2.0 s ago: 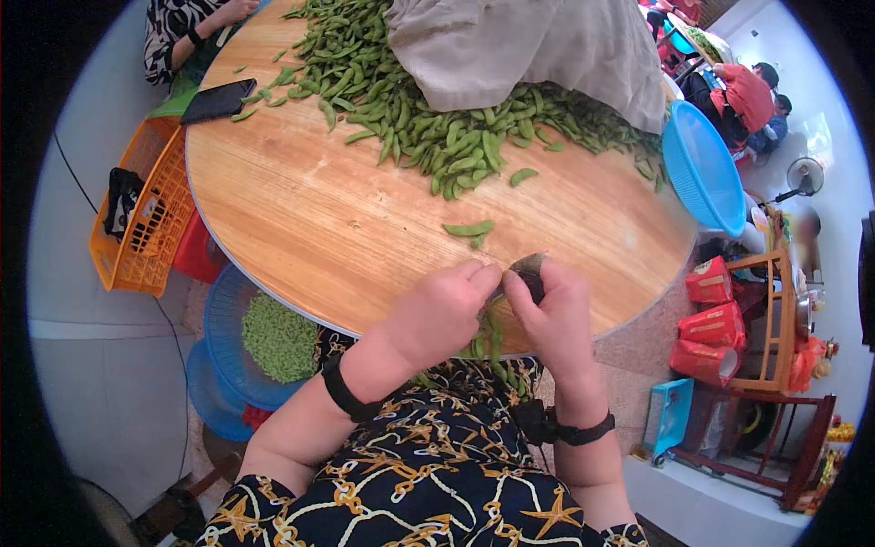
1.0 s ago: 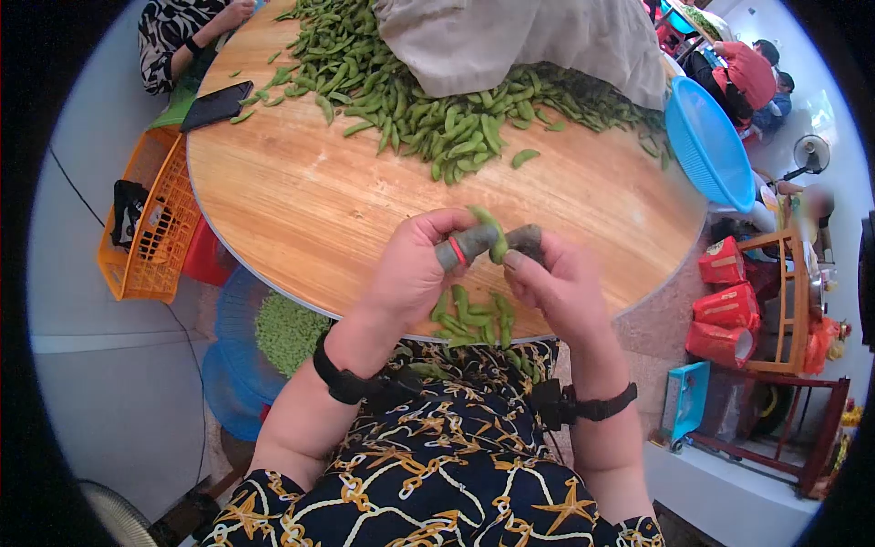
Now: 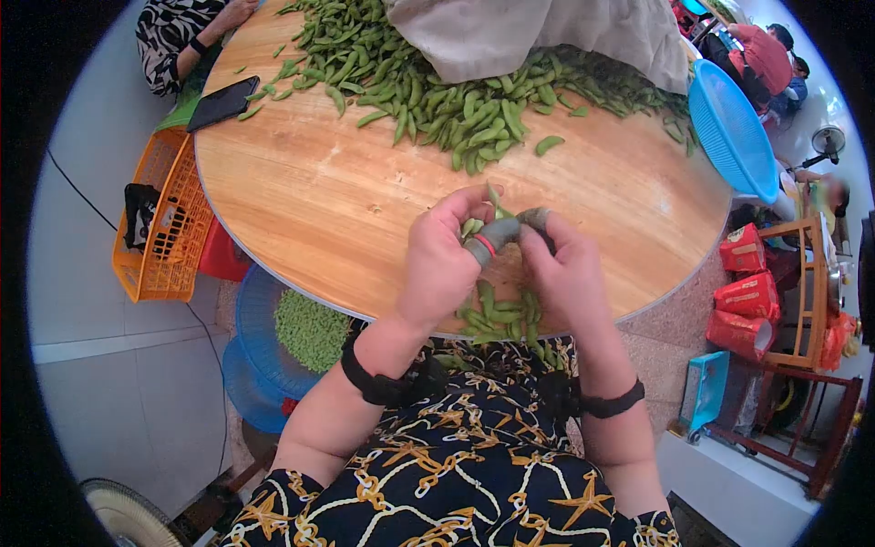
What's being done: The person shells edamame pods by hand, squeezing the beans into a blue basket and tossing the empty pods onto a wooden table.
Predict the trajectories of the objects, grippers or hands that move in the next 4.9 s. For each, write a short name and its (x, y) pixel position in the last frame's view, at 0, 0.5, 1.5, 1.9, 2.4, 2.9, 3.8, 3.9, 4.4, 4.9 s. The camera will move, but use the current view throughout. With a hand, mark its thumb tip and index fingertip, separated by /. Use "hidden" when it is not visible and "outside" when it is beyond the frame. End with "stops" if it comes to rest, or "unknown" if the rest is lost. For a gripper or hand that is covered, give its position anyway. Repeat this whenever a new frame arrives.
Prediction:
green edamame pod: (498, 208) (521, 213) (520, 238) (520, 249) (502, 269) (507, 258) hidden hidden hidden hidden
green edamame pod: (548, 144) (548, 144) (548, 144) (548, 144) (548, 144) (548, 144) (497, 238) (496, 236) (504, 258) hidden
left hand: (511, 230)/(500, 197) (498, 246)/(518, 198) (542, 298)/(558, 264) (511, 239)/(516, 230) (507, 249)/(520, 232) (479, 232)/(494, 219) (481, 219)/(493, 202) (479, 217)/(486, 207) (499, 234)/(514, 240) (452, 206)/(451, 182)
right hand: (520, 234)/(521, 242) (524, 232)/(533, 231) (548, 235)/(539, 248) (536, 209)/(532, 223) (504, 227)/(518, 228) (520, 216)/(520, 236) (510, 246)/(508, 262) (518, 249)/(514, 272) (516, 256)/(510, 273) (488, 162)/(497, 170)

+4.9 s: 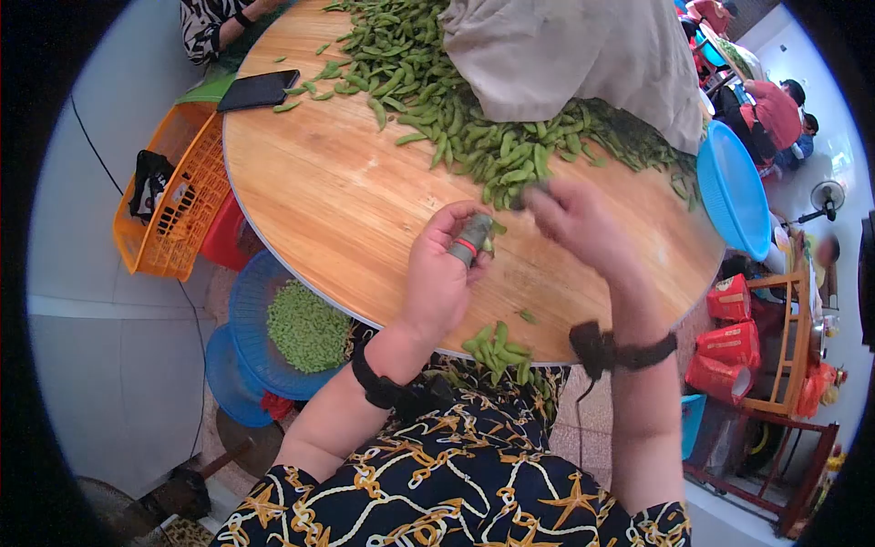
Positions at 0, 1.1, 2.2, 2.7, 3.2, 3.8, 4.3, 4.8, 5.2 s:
pile of empty edamame pods: (498, 351) (525, 384) hidden hidden hidden hidden hidden hidden hidden
bunch of unshelled edamame pods: (511, 171) (562, 204) stops
green edamame pod: hidden hidden (540, 271) (545, 287) (549, 288) (556, 284) (562, 304) (555, 293) hidden
left hand: (485, 239)/(488, 217) (563, 367)/(567, 360) (527, 256)/(523, 250) (539, 263)/(542, 272) (546, 278)/(548, 259) (545, 282)/(552, 271) (547, 299)/(553, 286) (544, 296)/(551, 283) (551, 295)/(553, 287)
right hand: (522, 204)/(526, 211) (596, 252)/(608, 253) (559, 289)/(550, 311) (556, 292)/(546, 308) (563, 297)/(551, 304) (564, 302)/(567, 300) (583, 304)/(580, 323) (574, 299)/(566, 311) (620, 273)/(602, 284)

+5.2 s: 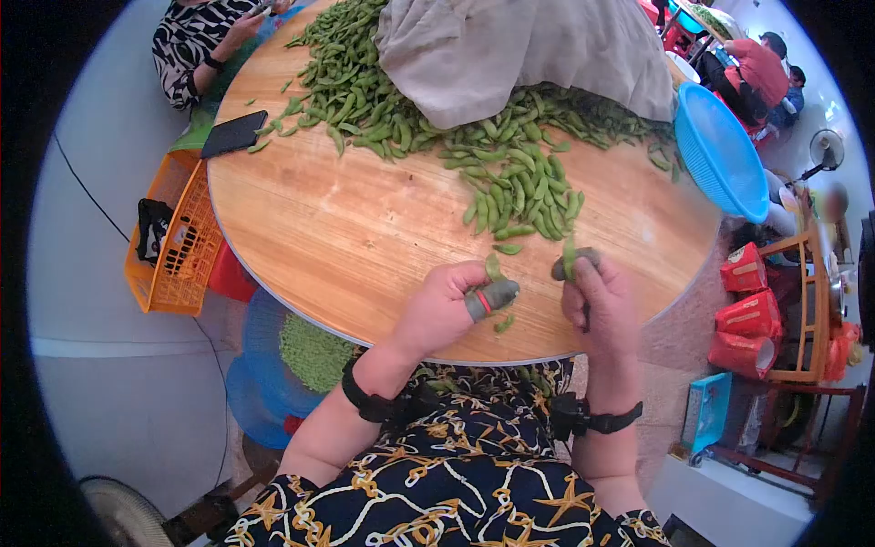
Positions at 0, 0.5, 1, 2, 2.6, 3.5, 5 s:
green edamame pod: (569, 256) (506, 289) (494, 275) (498, 271) (513, 295) hidden hidden
handful of shelled beans: hidden hidden (452, 278) (467, 282) (488, 302) (463, 271) hidden
left hand: (507, 292)/(511, 283) (490, 283)/(501, 264) (492, 282)/(490, 269) (509, 295)/(500, 272) (512, 306)/(525, 253) (491, 271)/(485, 253) (491, 275)/(493, 273)
right hand: (579, 259)/(562, 274) (517, 282)/(509, 303) (508, 295)/(500, 315) (518, 293)/(519, 294) (526, 280)/(522, 284) (492, 298)/(502, 301) (513, 292)/(500, 311)

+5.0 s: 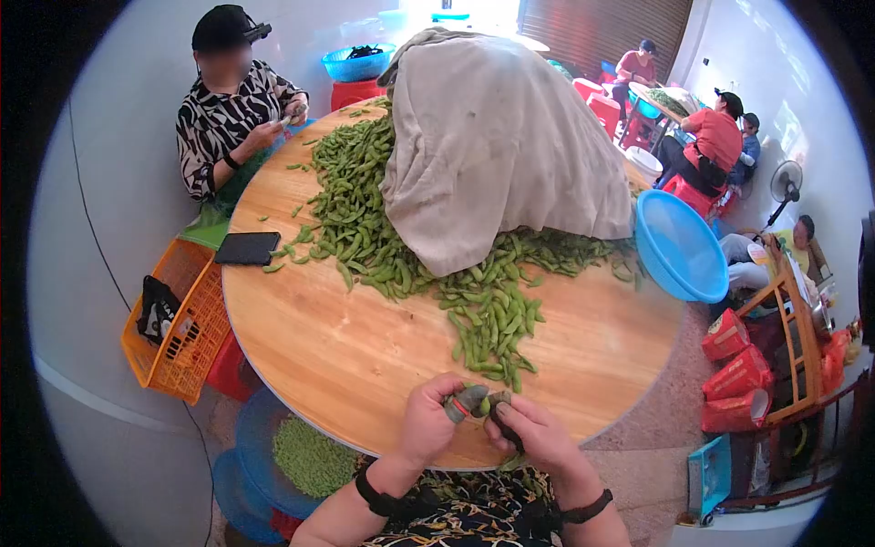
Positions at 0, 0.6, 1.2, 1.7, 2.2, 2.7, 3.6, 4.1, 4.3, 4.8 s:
green edamame pod: (485, 406) (488, 413) (481, 385) (496, 396) (497, 402) (489, 408) (475, 418) (491, 438) hidden hidden
handful of shelled beans: hidden (456, 403) (457, 392) (469, 407) hidden hidden (459, 422) (450, 410) (457, 409) (473, 405)
left hand: (482, 397)/(484, 395) (484, 395)/(479, 396) (484, 393)/(481, 373) (493, 409)/(487, 367) (496, 415)/(507, 387) (504, 421)/(513, 400) (480, 397)/(480, 387) (461, 381)/(463, 374) (482, 396)/(484, 391) (488, 410)/(488, 391)
right hand: (500, 408)/(491, 423) (499, 409)/(495, 422) (496, 397)/(491, 408) (506, 392)/(504, 399) (502, 394)/(497, 392) (513, 392)/(511, 390) (493, 401)/(488, 388) (498, 412)/(492, 398) (497, 393)/(499, 390) (503, 389)/(516, 393)

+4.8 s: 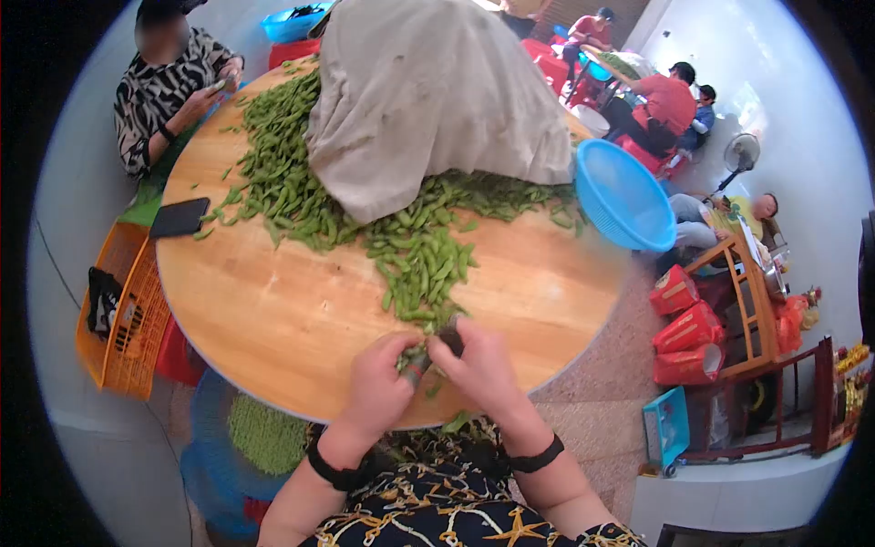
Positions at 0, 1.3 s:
green edamame pod: (428, 336) (446, 373)
handful of shelled beans: (406, 358) (387, 357)
left hand: (422, 362)/(420, 342) (390, 330)/(405, 323)
right hand: (435, 339)/(451, 343) (479, 339)/(486, 342)

